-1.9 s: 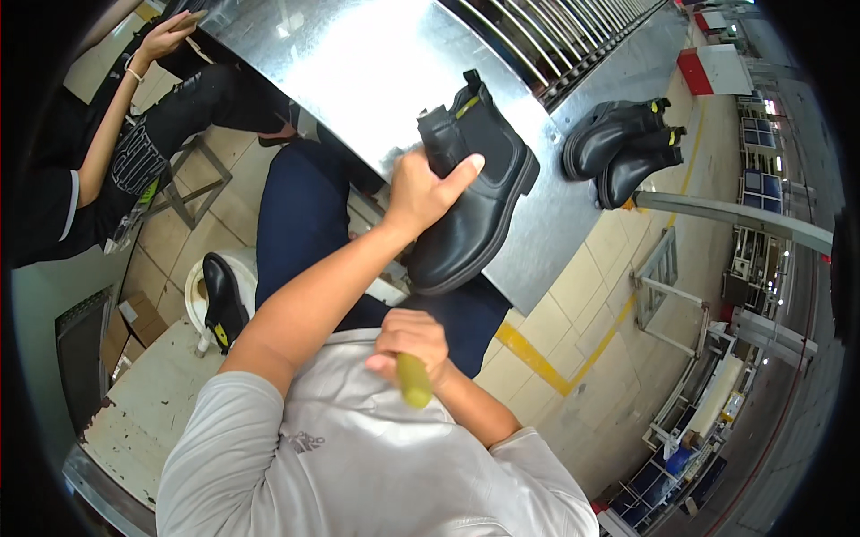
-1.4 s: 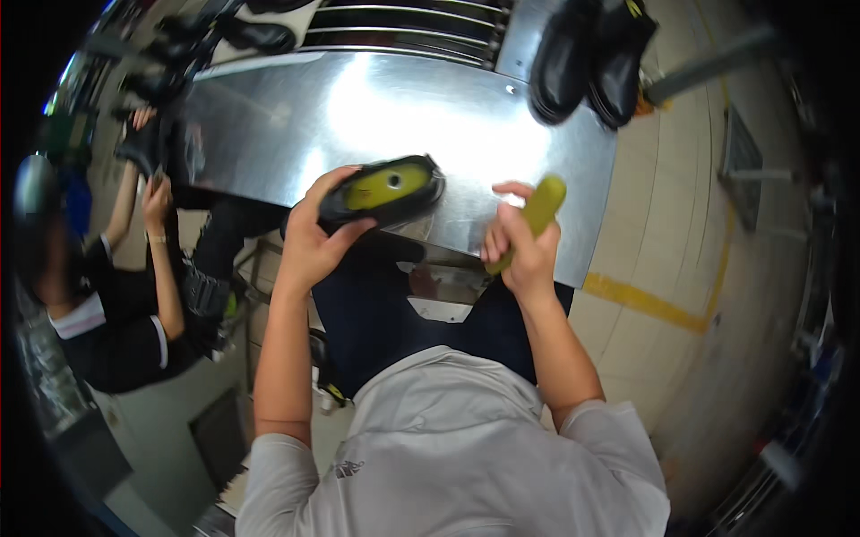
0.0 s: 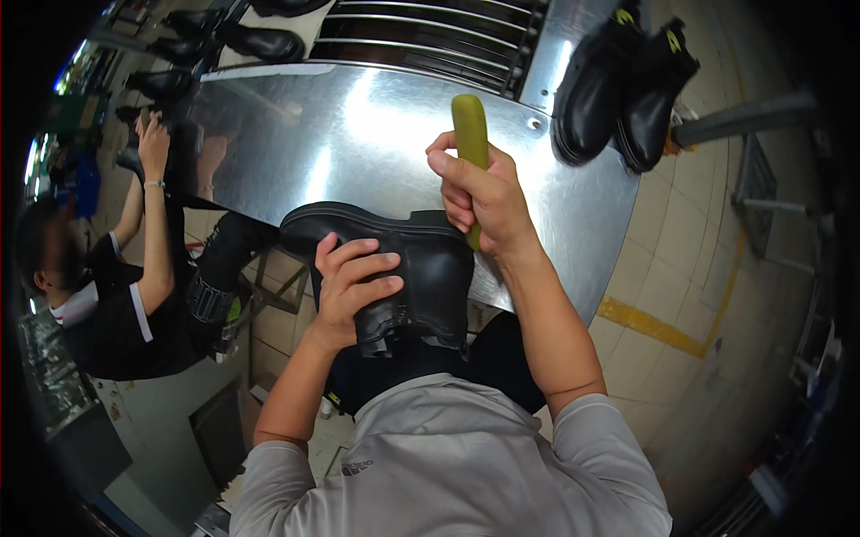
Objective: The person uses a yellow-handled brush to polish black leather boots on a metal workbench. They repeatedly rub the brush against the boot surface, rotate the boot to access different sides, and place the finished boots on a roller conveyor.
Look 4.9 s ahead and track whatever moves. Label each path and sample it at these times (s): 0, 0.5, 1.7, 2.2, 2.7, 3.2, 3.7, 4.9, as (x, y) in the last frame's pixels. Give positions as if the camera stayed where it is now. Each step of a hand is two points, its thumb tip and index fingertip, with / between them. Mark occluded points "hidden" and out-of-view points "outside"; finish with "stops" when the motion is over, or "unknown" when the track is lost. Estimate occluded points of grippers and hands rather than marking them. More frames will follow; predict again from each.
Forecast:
yellow-handled brush: (472, 164) (315, 126) (457, 101) (492, 55) (495, 82) (487, 78) (485, 174) (472, 80)
black leather boot: (392, 268) (415, 241) (399, 244) (435, 193) (425, 193) (425, 193) (393, 199) (369, 225)
black leather boot: (262, 43) (262, 43) (262, 43) (262, 43) (267, 38) (273, 121) (280, 122) (280, 122)
left hand: (402, 307)/(398, 283) (425, 292)/(432, 265) (394, 227)/(417, 244) (405, 120)/(417, 139) (237, 29)/(236, 47) (250, 111)/(217, 96) (401, 266)/(366, 226) (362, 271)/(334, 222)
right hand: (436, 154)/(436, 158) (285, 144)/(304, 141) (443, 74)/(438, 92) (464, 35)/(457, 49) (471, 66)/(465, 74) (463, 59)/(460, 66) (477, 142)/(473, 147) (454, 57)/(450, 60)

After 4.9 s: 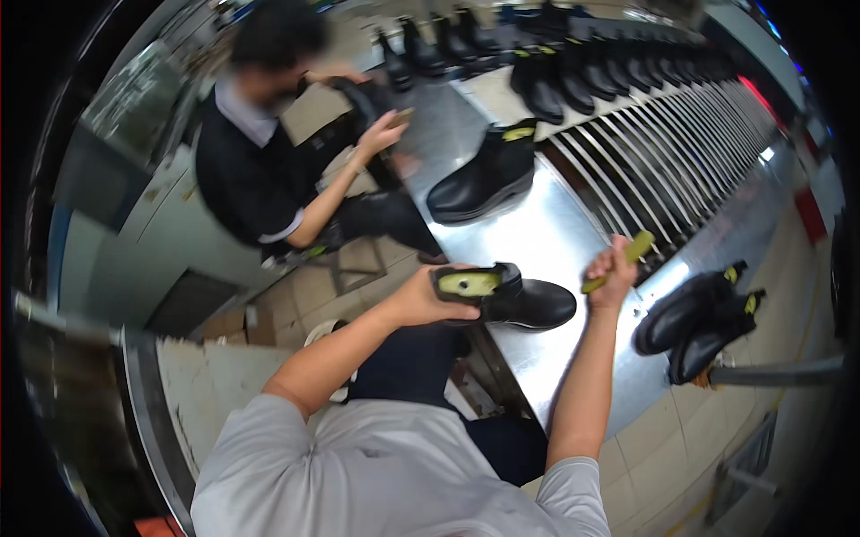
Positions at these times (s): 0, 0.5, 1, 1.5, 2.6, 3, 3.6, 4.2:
yellow-handled brush: (618, 262) (617, 262) (627, 270) (591, 314) (602, 285) (566, 396) (585, 387) (617, 305)
black leather boot: (503, 297) (104, 411) hidden hidden hidden hidden hidden hidden
black leather boot: (486, 175) (486, 175) (486, 175) (493, 177) (510, 298) (514, 299) (523, 295) (530, 296)
left hand: (476, 318)/(485, 276) (99, 411)/(95, 423) (99, 363)/(92, 369) (504, 175)/(493, 158) (518, 297)/(515, 283) (527, 299)/(521, 289) (539, 293)/(523, 271) (546, 301)/(531, 277)
right hand: (620, 239)/(616, 238) (614, 238)/(610, 230) (625, 247)/(623, 246) (588, 293)/(586, 289) (612, 254)/(594, 270) (576, 374)/(559, 384) (596, 365)/(604, 365) (607, 284)/(615, 288)

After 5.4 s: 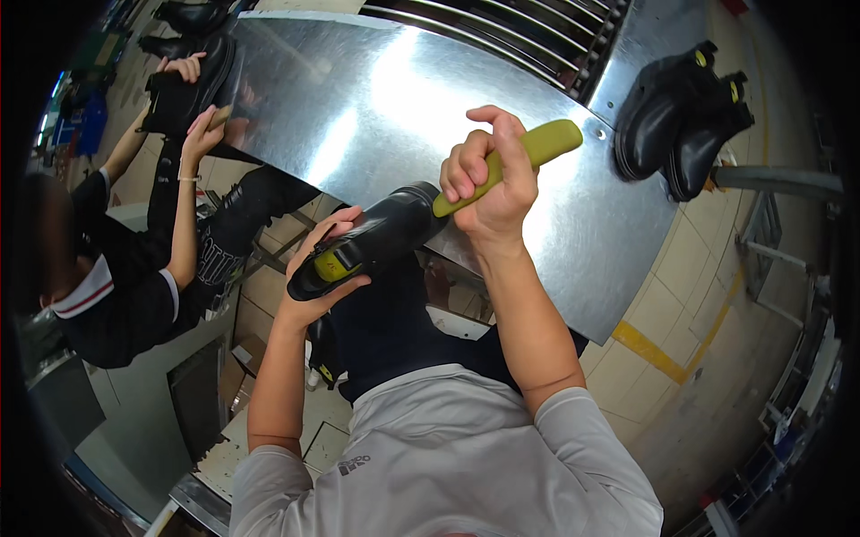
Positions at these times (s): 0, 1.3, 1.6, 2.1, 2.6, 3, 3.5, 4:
yellow-handled brush: (511, 165) (446, 135) (499, 166) (505, 176) (631, 239) (606, 224) (553, 174) (657, 222)
black leather boot: (370, 239) (373, 241) (370, 240) (378, 235) (466, 245) (465, 249) (454, 254) (462, 250)
left hand: (373, 282)/(352, 223) (372, 276)/(359, 223) (369, 276)/(359, 227) (375, 270)/(373, 218) (446, 273)/(466, 238) (448, 291)/(462, 259) (457, 297)/(473, 279) (456, 288)/(463, 256)
right hand: (508, 119)/(475, 121) (406, 123)/(409, 138) (494, 126)/(468, 153) (468, 154)/(462, 159) (632, 204)/(612, 193) (590, 196)/(577, 202) (495, 162)/(501, 168) (650, 187)/(638, 175)

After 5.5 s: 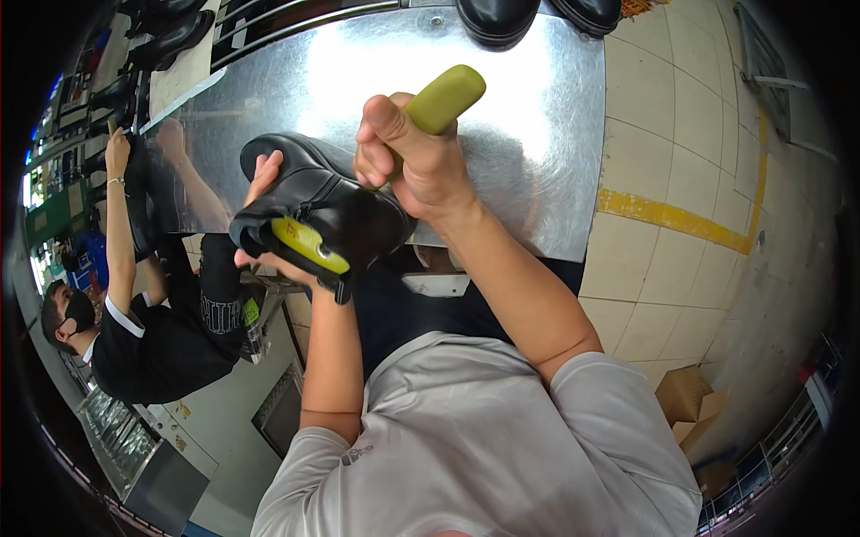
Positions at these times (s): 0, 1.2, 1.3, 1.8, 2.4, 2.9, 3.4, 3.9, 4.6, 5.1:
yellow-handled brush: (422, 124) (516, 151) (488, 162) (379, 118) (234, 89) (225, 75) (233, 130) (205, 133) (164, 173) (161, 194)
black leather boot: (322, 212) (321, 208) (319, 207) (335, 233) (346, 211) (332, 238) (370, 233) (384, 215) (375, 220) (383, 210)
left hand: (229, 258)/(265, 162) (235, 254)/(258, 167) (231, 249)/(255, 171) (303, 200)/(276, 207) (279, 275)/(308, 205) (234, 298)/(291, 245) (226, 187)/(251, 164) (231, 182)/(260, 160) (218, 195)/(251, 172) (216, 192)/(251, 161)
right hand: (374, 100)/(365, 138) (480, 124)/(474, 92) (453, 134)/(456, 116) (343, 127)/(361, 119) (215, 109)/(225, 94) (195, 86)/(205, 79) (206, 136)/(213, 123) (186, 148)/(198, 131) (147, 171)/(157, 168) (142, 187)/(175, 196)

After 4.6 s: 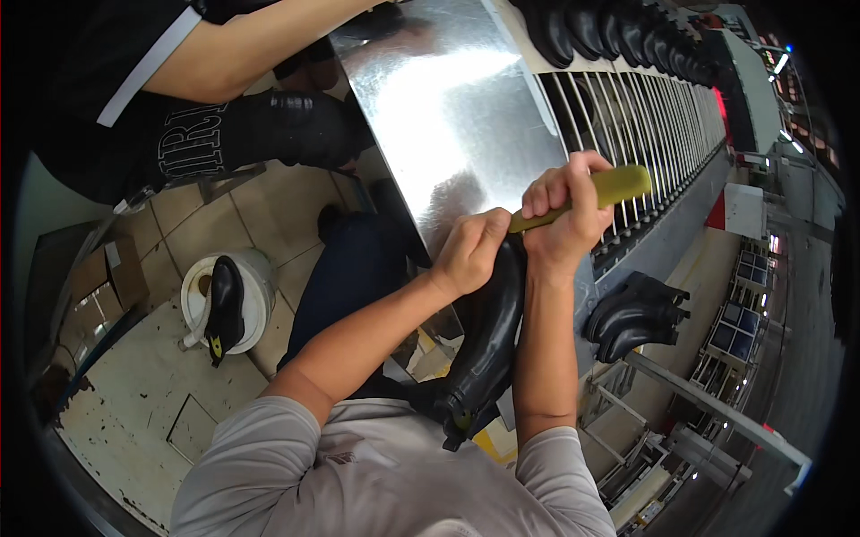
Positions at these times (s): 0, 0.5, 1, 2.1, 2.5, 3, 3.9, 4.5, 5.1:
yellow-handled brush: (580, 197) (596, 244) (598, 268) (529, 253) (557, 342) (557, 336) (562, 318) (555, 335) (557, 306)
black leather boot: (484, 336) (482, 330) (481, 333) (449, 246) (453, 253) (431, 259) (435, 252) (484, 277) (479, 281)
left hand: (502, 209)/(510, 230) (505, 206)/(516, 224) (503, 206)/(511, 227) (458, 368)/(447, 344) (498, 346)/(539, 311) (492, 344)/(529, 308) (503, 346)/(530, 309) (460, 239)/(470, 189) (474, 228)/(470, 194)
right hand: (586, 160)/(574, 163) (617, 233)/(571, 233) (615, 271)/(574, 275) (515, 261)/(505, 247) (582, 326)/(575, 316) (572, 314)/(569, 316) (561, 305)/(565, 306) (564, 316)/(566, 315) (551, 287)/(555, 287)

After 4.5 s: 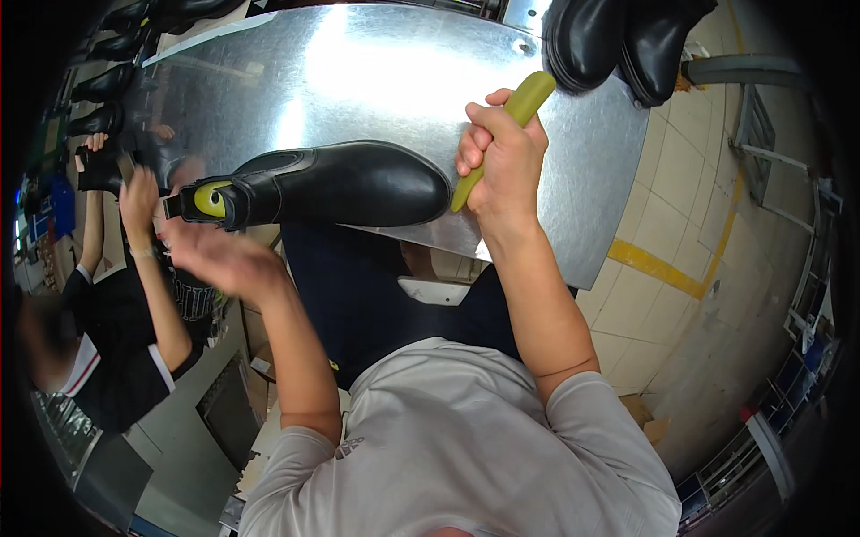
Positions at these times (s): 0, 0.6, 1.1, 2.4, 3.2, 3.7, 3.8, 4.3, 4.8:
yellow-handled brush: (503, 138) (447, 110) (323, 100) (531, 86) (550, 133) (547, 73) (538, 68) (528, 94) (537, 113)
black leather boot: (322, 185) (317, 196) (315, 200) (359, 210) (378, 219) (264, 329) (218, 435) outside hidden
left hand: (192, 245)/(194, 196) (240, 191)/(237, 165) (206, 200)/(243, 155) (340, 287)/(316, 247) (376, 300)/(354, 270) (270, 377)/(246, 341) (241, 464)/(220, 433) outside unknown
right hand: (476, 109)/(491, 102) (404, 105)/(423, 95) (296, 134)/(299, 123) (503, 43)/(498, 77) (545, 87)/(525, 118) (549, 32)/(545, 44) (527, 29)/(517, 40) (513, 50)/(511, 67) (515, 76)/(512, 77)

